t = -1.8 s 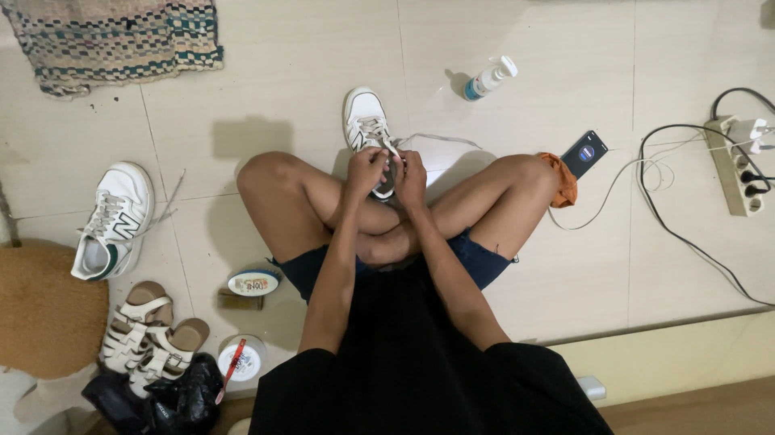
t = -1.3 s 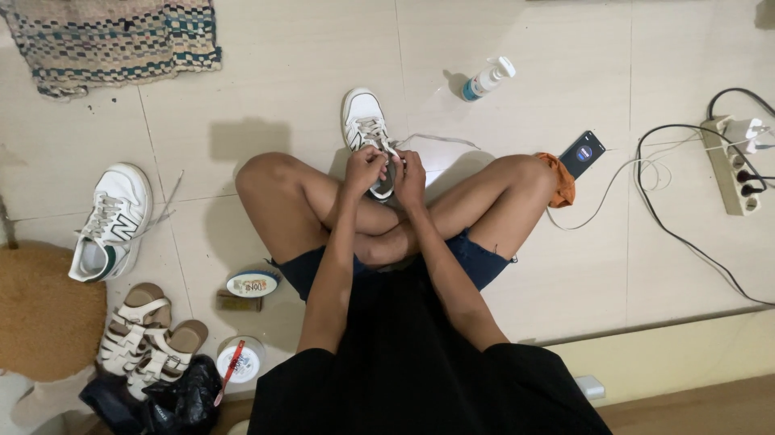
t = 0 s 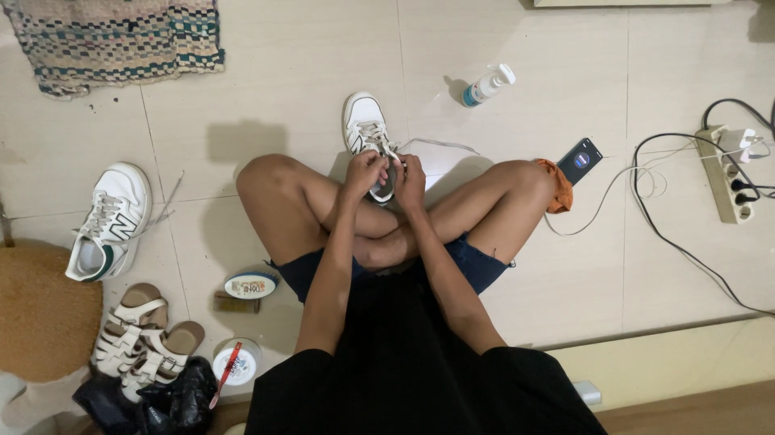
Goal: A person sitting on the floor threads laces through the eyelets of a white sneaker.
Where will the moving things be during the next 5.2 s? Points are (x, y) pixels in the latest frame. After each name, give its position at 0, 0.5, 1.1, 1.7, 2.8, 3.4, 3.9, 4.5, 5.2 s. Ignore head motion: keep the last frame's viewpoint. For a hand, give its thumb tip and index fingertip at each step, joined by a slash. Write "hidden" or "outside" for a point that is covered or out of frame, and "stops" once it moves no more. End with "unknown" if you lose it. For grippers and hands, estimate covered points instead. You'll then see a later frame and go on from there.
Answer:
white sneaker: (369, 143) (370, 143) (371, 143) (375, 144) (378, 145) (381, 146) (374, 148) (391, 150) (388, 153)
left hand: (385, 161)/(388, 167) (385, 156)/(387, 157) (382, 162)/(384, 163) (379, 162)/(380, 168) (370, 161)/(360, 146) (373, 163)/(364, 150) (376, 154)/(369, 145) (382, 160)/(383, 146) (384, 164)/(379, 156)
right hand: (397, 158)/(398, 160) (396, 158)/(397, 160) (398, 157)/(399, 159) (402, 159)/(402, 161) (401, 157)/(403, 156) (406, 157)/(407, 156) (399, 159)/(399, 157) (402, 155)/(396, 144) (391, 151)/(390, 149)

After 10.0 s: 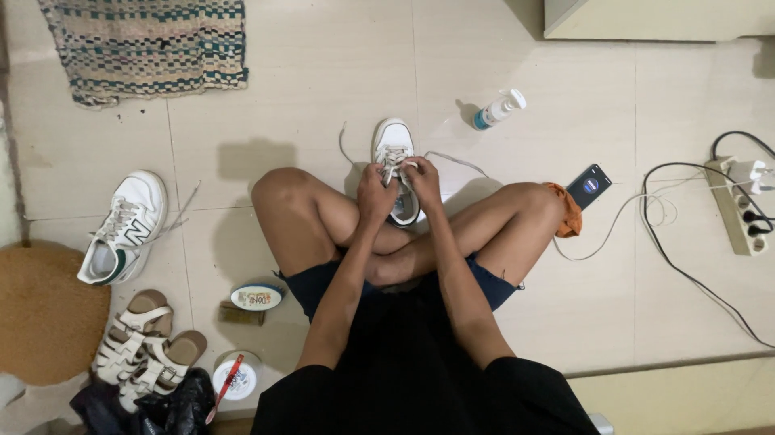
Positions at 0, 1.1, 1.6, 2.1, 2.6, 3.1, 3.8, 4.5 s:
right hand: (402, 163)/(401, 159) (421, 162)/(418, 164) (414, 161)/(415, 161) (419, 159)/(418, 160) (416, 161)/(417, 161) (424, 159)/(422, 160) (421, 165)/(433, 159) (411, 180)/(408, 172)

